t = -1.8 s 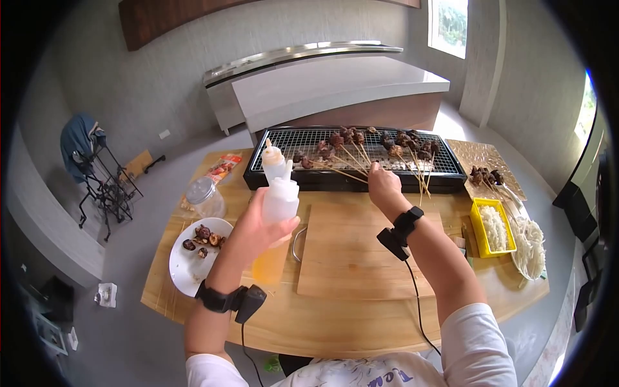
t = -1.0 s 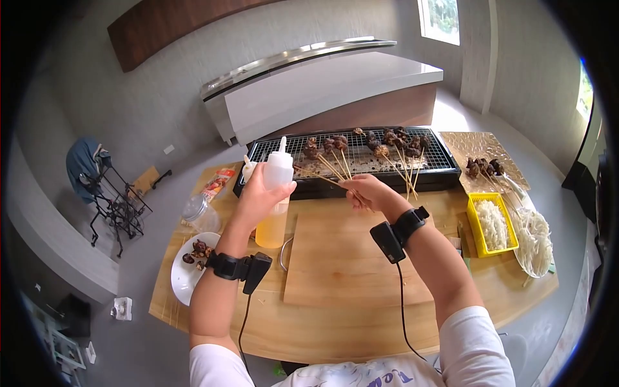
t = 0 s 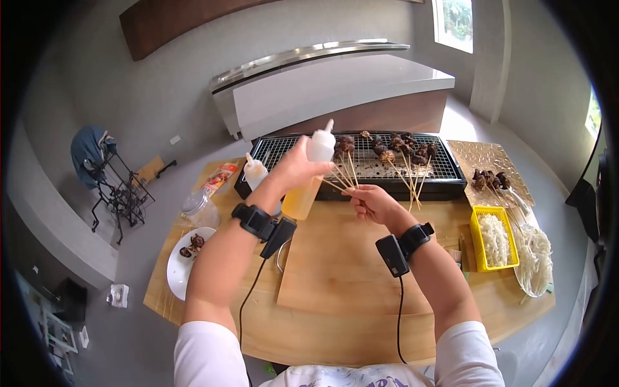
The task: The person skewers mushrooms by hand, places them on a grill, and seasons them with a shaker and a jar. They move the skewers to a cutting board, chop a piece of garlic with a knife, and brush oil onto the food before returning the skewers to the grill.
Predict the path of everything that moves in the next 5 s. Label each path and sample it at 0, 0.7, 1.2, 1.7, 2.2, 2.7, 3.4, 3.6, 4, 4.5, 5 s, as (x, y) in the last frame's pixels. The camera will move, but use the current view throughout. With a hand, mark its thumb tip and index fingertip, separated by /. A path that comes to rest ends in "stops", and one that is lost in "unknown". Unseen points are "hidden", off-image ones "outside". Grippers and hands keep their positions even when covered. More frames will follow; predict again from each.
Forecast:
squeeze bottle of yellow oil: (309, 174) (212, 184) (220, 192) stops
bunch of mushroom skewers: (344, 166) (330, 166) (330, 169) (330, 170) (329, 171) (331, 170) (334, 168) (333, 169) stops
left hand: (327, 164)/(313, 149) (221, 177)/(206, 162) (228, 187)/(213, 173) (229, 181)/(209, 171) (308, 208)/(306, 207) (342, 191)/(339, 201) (323, 193)/(319, 197) (323, 193)/(317, 197) (319, 200)/(313, 203) (320, 201)/(305, 194) (254, 283)/(253, 273)
right hand: (348, 188)/(344, 195) (346, 187)/(342, 198) (349, 183)/(336, 191) (342, 189)/(334, 193) (338, 189)/(331, 193) (345, 198)/(340, 203) (340, 191)/(328, 194) (342, 192)/(331, 198) (345, 197)/(339, 207) (350, 199)/(344, 211) (359, 198)/(363, 209)

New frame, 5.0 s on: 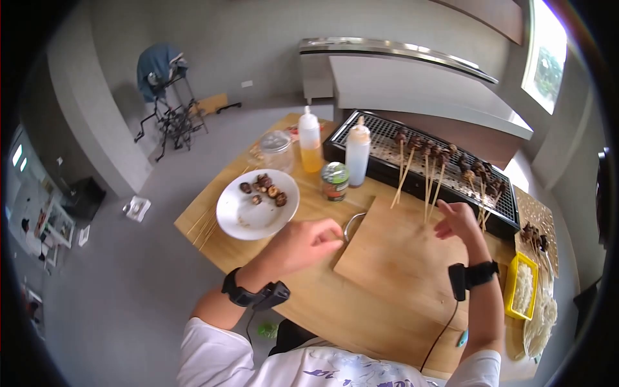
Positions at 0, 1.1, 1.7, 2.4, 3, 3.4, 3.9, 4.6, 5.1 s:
bamboo skewer: hidden (206, 208) (213, 199) (376, 246) (370, 276) (359, 284) stops
brown mushroom: (280, 199) (280, 199) (280, 199) (281, 199) (279, 204) (310, 240) (306, 245) (305, 250) (303, 252)
left hand: (335, 242)/(334, 232) (207, 236)/(207, 234) (199, 251)/(198, 250) (275, 212)/(278, 200) (280, 211)/(282, 202) (311, 250)/(311, 223) (306, 254)/(305, 233) (306, 258)/(306, 239) (305, 259)/(305, 240)
right hand: (440, 201)/(437, 212) (349, 307)/(337, 297) (347, 295)/(337, 287) (381, 248)/(363, 261) (369, 279)/(354, 287) (362, 291)/(350, 297) stops

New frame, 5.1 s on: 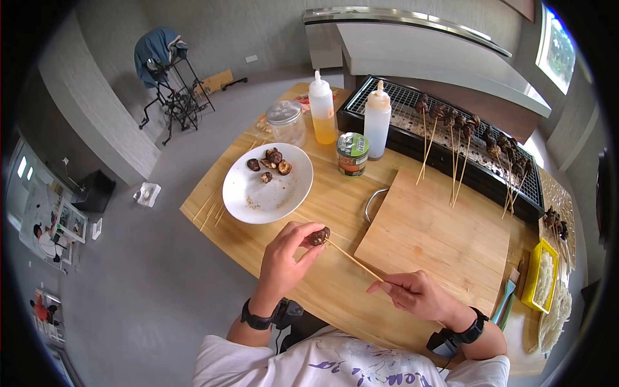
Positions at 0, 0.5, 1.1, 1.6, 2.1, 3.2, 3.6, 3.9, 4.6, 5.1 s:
bamboo skewer: (379, 278) (379, 279) (379, 279) (381, 277) (389, 268) (399, 260) (414, 253) (415, 248) stops
brown mushroom: (319, 236) (318, 237) (319, 239) (327, 245) (348, 230) (357, 219) (374, 207) (377, 204) stops
brown mushroom: (253, 164) (253, 164) (253, 164) (253, 164) (253, 164) (307, 170) (356, 181) (360, 170) (366, 182) (363, 183)
left hand: (321, 246)/(321, 225) (320, 247)/(319, 226) (320, 249)/(319, 229) (323, 251)/(328, 232) (340, 238)/(333, 206) (307, 185)/(301, 164) (362, 198)/(359, 173) (365, 184)/(363, 161) (369, 192)/(369, 174) (366, 195)/(367, 176)
right hand: (384, 287)/(374, 291) (384, 288)/(374, 292) (383, 288)/(374, 293) (387, 289)/(378, 289) (394, 278)/(384, 280) (401, 272)/(389, 280) (417, 263)/(402, 269) (421, 257)/(406, 264) (417, 253)/(404, 259) (417, 253)/(404, 258)

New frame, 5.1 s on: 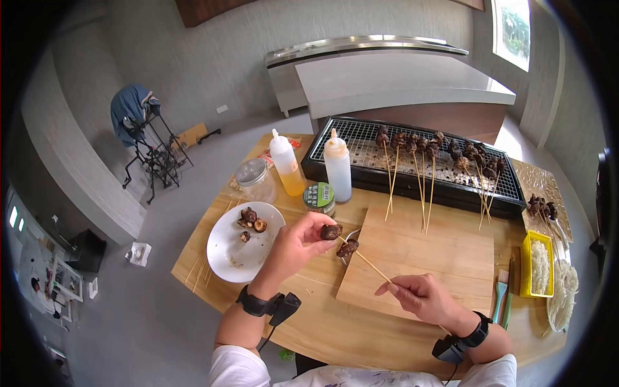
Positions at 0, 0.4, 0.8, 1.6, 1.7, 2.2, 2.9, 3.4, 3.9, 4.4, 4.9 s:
bunch of dark grilled mushroom skewers: (478, 169) (478, 169) (478, 169) (478, 169) (478, 169) (478, 169) (478, 169) (487, 165) (552, 188) (548, 208) (547, 205)
bamboo skewer: (389, 281) (388, 278) (388, 279) (411, 254) (416, 256) (424, 258) (429, 267) stops
brown mushroom: (347, 249) (349, 247) (349, 246) (382, 227) (387, 228) (388, 234) stops
brown mushroom: (331, 231) (338, 238) (340, 240) (372, 225) (380, 224) (384, 229) stops
left hand: (333, 243)/(332, 225) (334, 247)/(339, 229) (334, 248)/(342, 231) (328, 236)/(328, 223) (327, 236)/(326, 224) (320, 230)/(320, 220) (318, 228)/(319, 220) (314, 229)/(317, 221) stops
right hand: (391, 287)/(380, 294) (392, 287)/(382, 291) (391, 287)/(382, 291) (416, 266)/(414, 266) (420, 265)/(422, 265) (428, 266)/(433, 261) (502, 208)/(496, 214) (489, 188)/(483, 188) (561, 214)/(553, 215) (552, 229)/(546, 233) (551, 230)/(552, 247)

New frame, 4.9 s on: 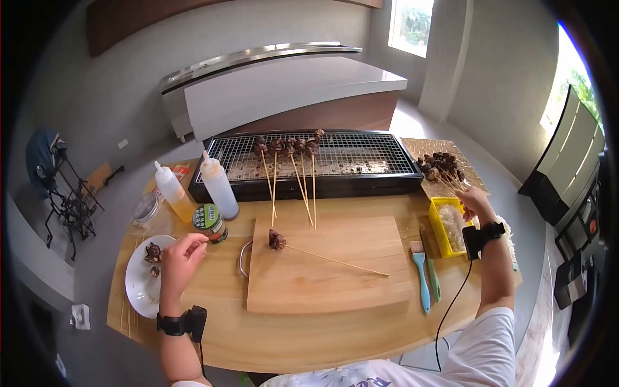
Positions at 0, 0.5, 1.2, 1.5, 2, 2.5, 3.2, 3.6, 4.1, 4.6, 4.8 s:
bunch of mushroom skewers: (291, 168) (291, 168) (291, 168) (291, 168) (289, 168) (289, 164) (377, 124) (372, 152) (367, 159) stops
left hand: (204, 246)/(203, 240) (202, 247)/(202, 241) (193, 244)/(192, 236) (168, 232)/(171, 229) (270, 206)/(262, 212) (284, 207)/(279, 203) (251, 267)/(254, 260) (252, 281)/(257, 266) (158, 260)/(157, 250) (146, 282)/(145, 276) (145, 278)/(144, 273)
right hand: (458, 191)/(464, 205) (461, 181)/(470, 183) (399, 188)/(407, 187) (337, 212)/(341, 208) (296, 193)/(289, 203) (287, 184)/(276, 188) (405, 163)/(406, 161) (396, 177)/(400, 164) (380, 197)/(385, 164) (354, 224)/(353, 204) (362, 218)/(367, 206)

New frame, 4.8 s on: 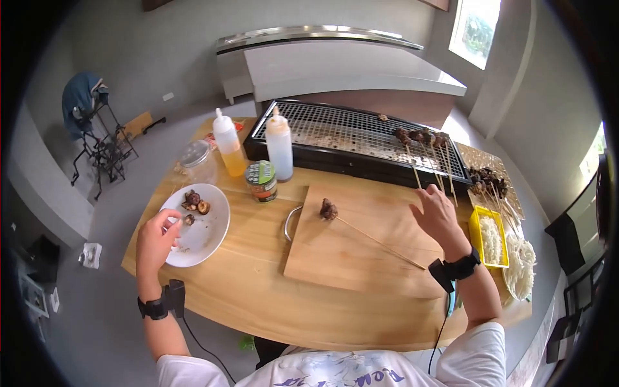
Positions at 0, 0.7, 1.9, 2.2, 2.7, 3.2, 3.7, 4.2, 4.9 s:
bamboo skewer: hidden hidden (151, 230) (323, 230) (317, 230) (326, 221) (276, 246) (279, 261) (314, 220)
brown mushroom: hidden (193, 199) (193, 199) (193, 199) (193, 199) (193, 199) (193, 199) (186, 198) (243, 171)
left hand: (181, 224)/(181, 219) (158, 228)/(151, 222) (157, 266)/(158, 266) (268, 294)/(262, 287) (127, 202)/(133, 171) (159, 193)/(167, 183) (184, 211)/(184, 201) (181, 207)/(178, 205) (235, 177)/(236, 172)
right hand: (414, 208)/(420, 197) (347, 273)/(342, 255) (295, 300)/(289, 286) (295, 250)/(283, 249) (305, 247)/(292, 262) (305, 246)/(296, 263) (292, 274)/(291, 290) (293, 278)/(292, 290) (333, 239)/(318, 241)

